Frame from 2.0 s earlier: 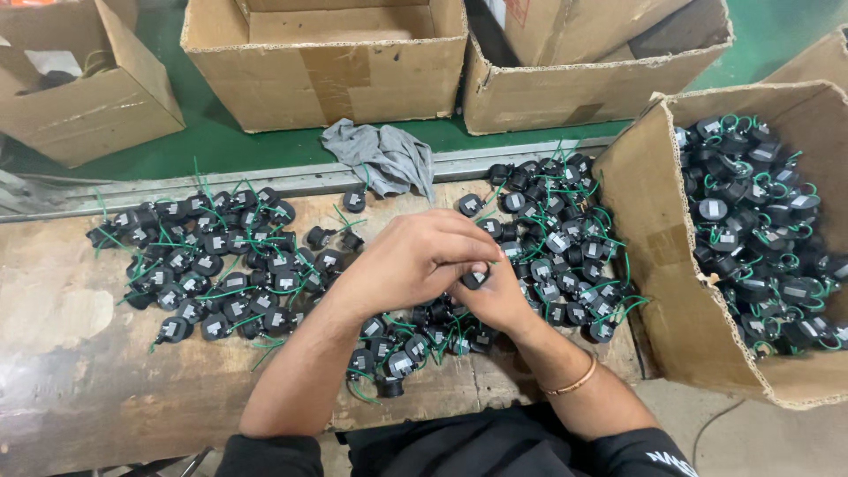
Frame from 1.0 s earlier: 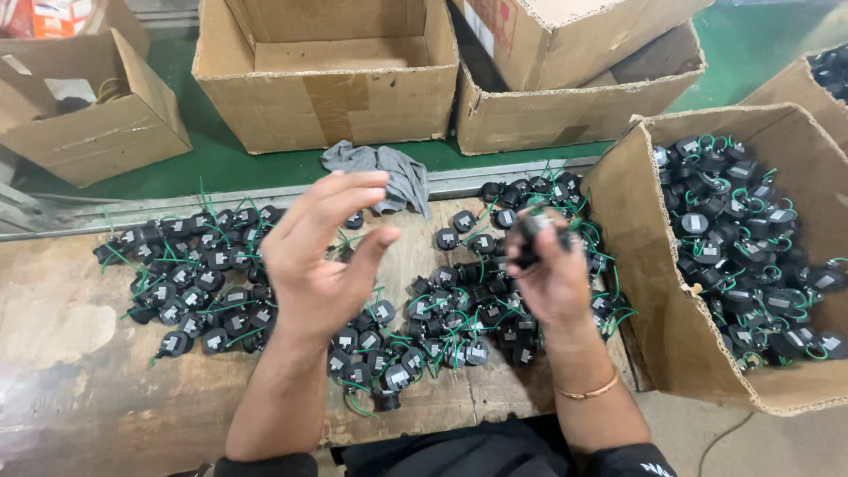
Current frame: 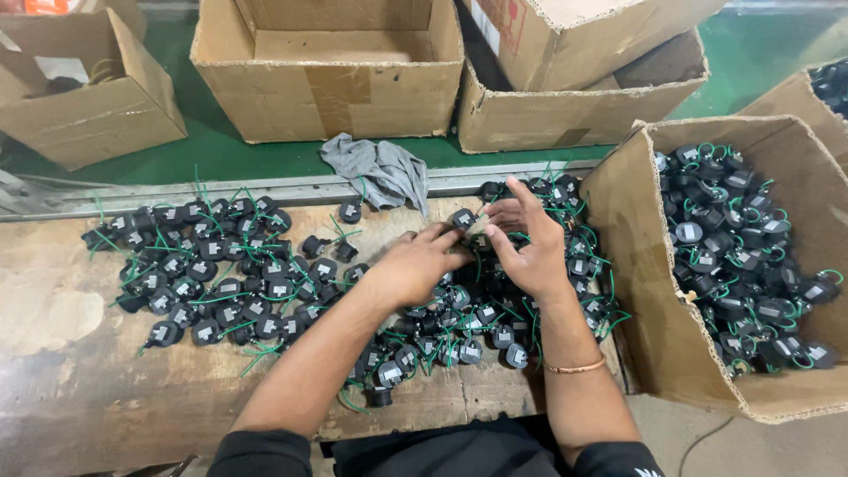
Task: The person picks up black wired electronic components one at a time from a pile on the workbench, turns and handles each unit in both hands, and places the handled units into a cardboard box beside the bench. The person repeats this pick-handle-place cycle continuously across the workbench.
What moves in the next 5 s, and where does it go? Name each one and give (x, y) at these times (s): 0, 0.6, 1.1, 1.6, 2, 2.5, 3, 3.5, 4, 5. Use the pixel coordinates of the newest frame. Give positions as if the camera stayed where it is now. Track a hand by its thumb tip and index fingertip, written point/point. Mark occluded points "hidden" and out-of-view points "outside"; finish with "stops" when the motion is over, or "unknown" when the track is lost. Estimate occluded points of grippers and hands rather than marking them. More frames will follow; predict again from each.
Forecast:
bunch of black wired components: hidden hidden (432, 267) (442, 275) (443, 264) (450, 263) (465, 263) (453, 254) (426, 259) (447, 247)
left hand: (425, 291)/(470, 261) (452, 303)/(469, 298) (431, 259)/(448, 251) (451, 250)/(459, 233) (442, 240)/(455, 220) (438, 235)/(446, 223) (452, 261)/(455, 243) (441, 240)/(441, 210) (428, 213)/(433, 185) (445, 235)/(432, 215)
right hand: (490, 226)/(513, 177) (515, 217)/(552, 176) (481, 238)/(509, 179) (452, 296)/(432, 241) (478, 253)/(444, 225) (462, 281)/(453, 238) (488, 264)/(473, 241) (455, 263)/(460, 228) (435, 288)/(429, 224) (436, 284)/(453, 213)

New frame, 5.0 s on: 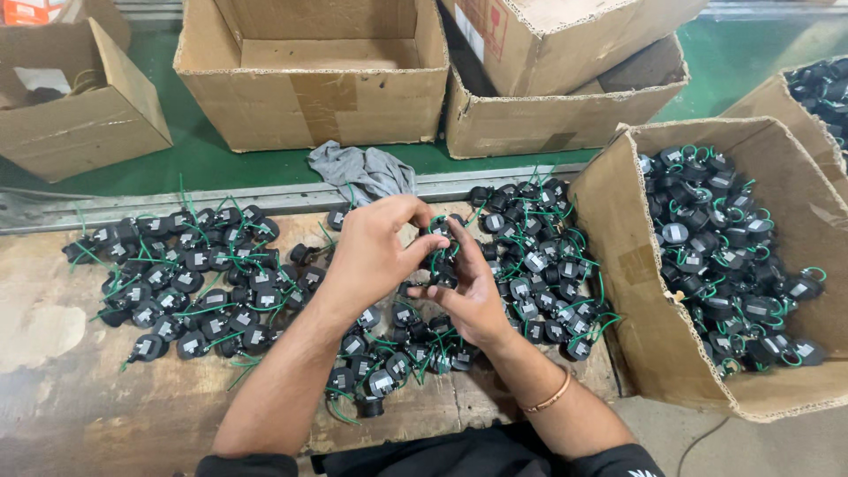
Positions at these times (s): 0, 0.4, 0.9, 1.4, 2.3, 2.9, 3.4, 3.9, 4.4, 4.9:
bunch of black wired components: (441, 254) (425, 273) (445, 254) (455, 243) (484, 238) (773, 229) hidden hidden hidden hidden
left hand: (439, 242)/(425, 223) (429, 232)/(427, 222) (442, 250)/(446, 225) (436, 252)/(449, 238) (459, 251)/(446, 225) (426, 245)/(411, 221) (425, 260)/(422, 243) (425, 292)/(435, 282) (462, 290)/(486, 280) (472, 324)/(469, 306)
right hand: (431, 292)/(446, 221) (429, 298)/(432, 231) (471, 258)/(459, 213) (467, 259)/(473, 205) (495, 260)/(520, 205) (836, 231)/(769, 183) (605, 297)/(618, 255) (477, 348)/(474, 313) (463, 339)/(444, 317) (465, 320)/(473, 287)

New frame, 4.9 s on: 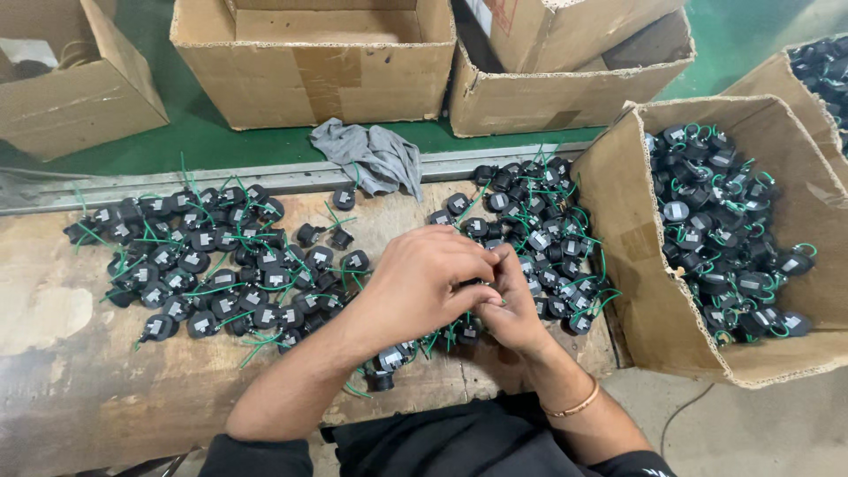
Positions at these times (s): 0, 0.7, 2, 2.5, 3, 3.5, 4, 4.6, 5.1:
black component with green wire: (482, 282) (489, 240) (486, 243) (481, 236) (467, 257) (442, 277) (449, 284) hidden hidden
left hand: (487, 300)/(483, 283) (489, 263)/(484, 244) (481, 262)/(480, 242) (464, 251)/(472, 241) (449, 238)/(454, 224) (370, 237)/(371, 237) outside (402, 262)/(414, 219) (427, 257)/(430, 237)
right hand: (473, 297)/(481, 264) (466, 247)/(493, 225) (478, 268)/(477, 229) (464, 246)/(479, 224) (451, 271)/(460, 242) (444, 278)/(440, 264) (431, 284)/(453, 268) (764, 213)/(772, 190) (495, 224)/(501, 201)

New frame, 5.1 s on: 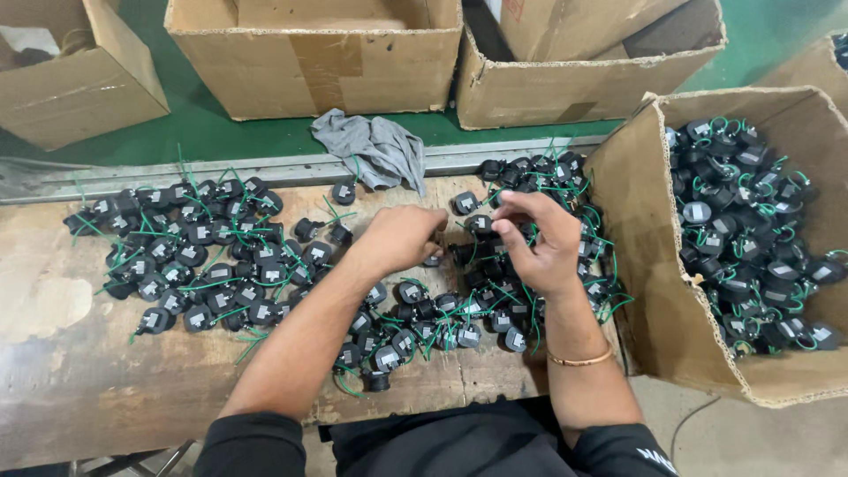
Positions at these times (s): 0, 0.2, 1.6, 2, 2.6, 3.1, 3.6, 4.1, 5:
black component with green wire: (432, 256) (438, 250) (492, 230) (489, 227) (467, 244) (491, 243) (638, 179) hidden hidden
black component with green wire: (411, 291) (411, 291) (411, 291) (415, 259) (455, 247) (466, 235) hidden hidden hidden
black component with green wire: (306, 229) (306, 229) (306, 229) (306, 229) (306, 229) (306, 229) hidden hidden (453, 242)
left hand: (434, 251)/(437, 231) (445, 237)/(452, 227) (399, 280)/(394, 263) (398, 257)/(401, 250) (445, 247)/(471, 224) (477, 237)/(465, 215) (331, 204)/(314, 161) (331, 225)/(331, 203) (440, 237)/(455, 223)
right hand: (505, 219)/(511, 195) (483, 220)/(493, 183) (479, 228)/(472, 202) (465, 246)/(461, 202) (447, 257)/(452, 217) (460, 242)/(479, 220) (653, 187)/(691, 157) (785, 207)/(819, 189) (432, 260)/(435, 230)

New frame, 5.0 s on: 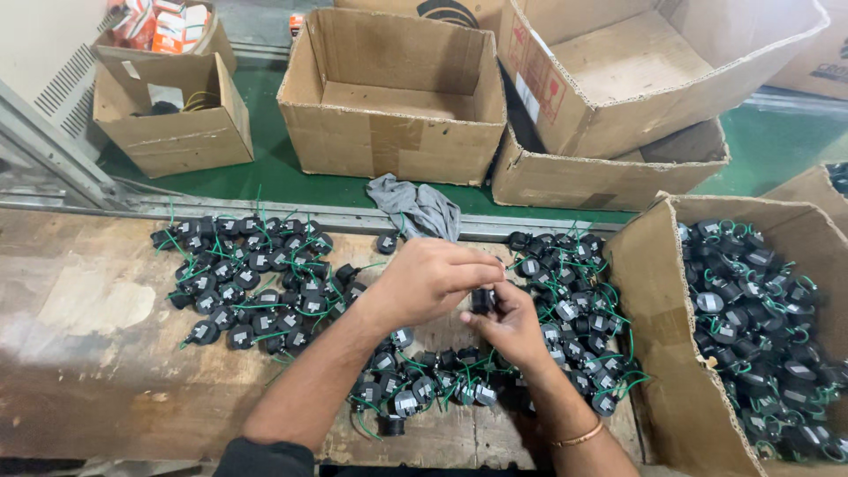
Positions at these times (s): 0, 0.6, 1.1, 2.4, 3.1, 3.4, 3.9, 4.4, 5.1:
black component with green wire: (386, 244) (386, 244) hidden (484, 307) (482, 314) (492, 309) hidden hidden hidden
left hand: (479, 288)/(494, 277) (492, 281)/(482, 265) (407, 238)/(406, 229) (489, 298)/(494, 276) (458, 325)/(479, 298) (452, 311)/(457, 299) (473, 296)/(485, 261) (476, 296)/(495, 280) (479, 297)/(495, 269)
right hand: (462, 315)/(467, 288) (483, 305)/(500, 283) (480, 297)/(497, 270) (463, 315)/(477, 292) (458, 324)/(476, 275) (471, 309)/(475, 293) (468, 307)/(489, 261) (462, 324)/(478, 289) (467, 318)/(491, 287)

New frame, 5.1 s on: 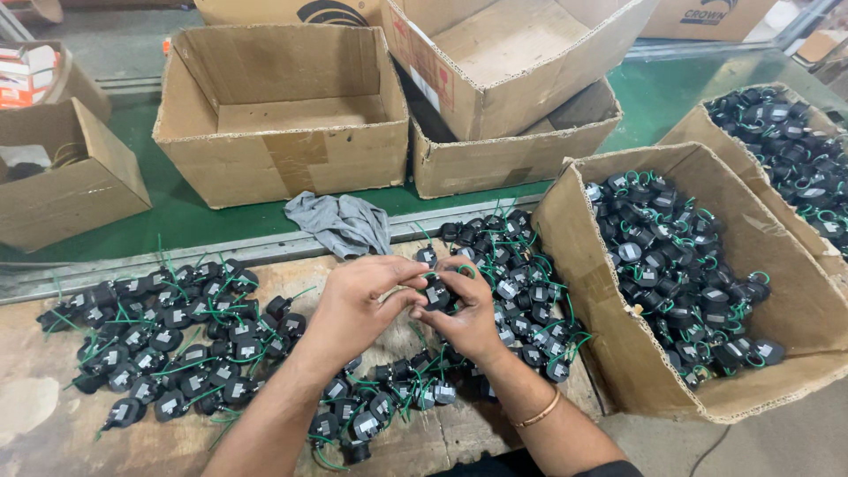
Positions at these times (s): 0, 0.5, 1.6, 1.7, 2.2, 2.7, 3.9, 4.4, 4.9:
small pile of black wired components: (364, 401) (364, 401) (364, 401) (353, 404) (416, 362) (404, 334) (378, 368) stops
large pile of black wired components: (168, 339) (168, 339) (168, 339) (168, 339) (168, 339) (181, 338) (167, 303) (224, 305) (293, 302)
left hand: (414, 295)/(423, 265) (429, 296)/(435, 271) (336, 441)/(298, 386) (349, 461)/(297, 395) (422, 393)/(400, 309) (234, 360)/(189, 342) (121, 281)/(69, 274) (223, 317)/(183, 281) (309, 322)/(251, 291)
right hand: (413, 316)/(429, 281) (416, 317)/(431, 284) (490, 402)/(487, 388) (468, 435)/(462, 421) (427, 440)/(414, 412) (423, 434)/(407, 404) (397, 452)/(374, 437) (388, 444)/(373, 429) (384, 448)/(370, 432)

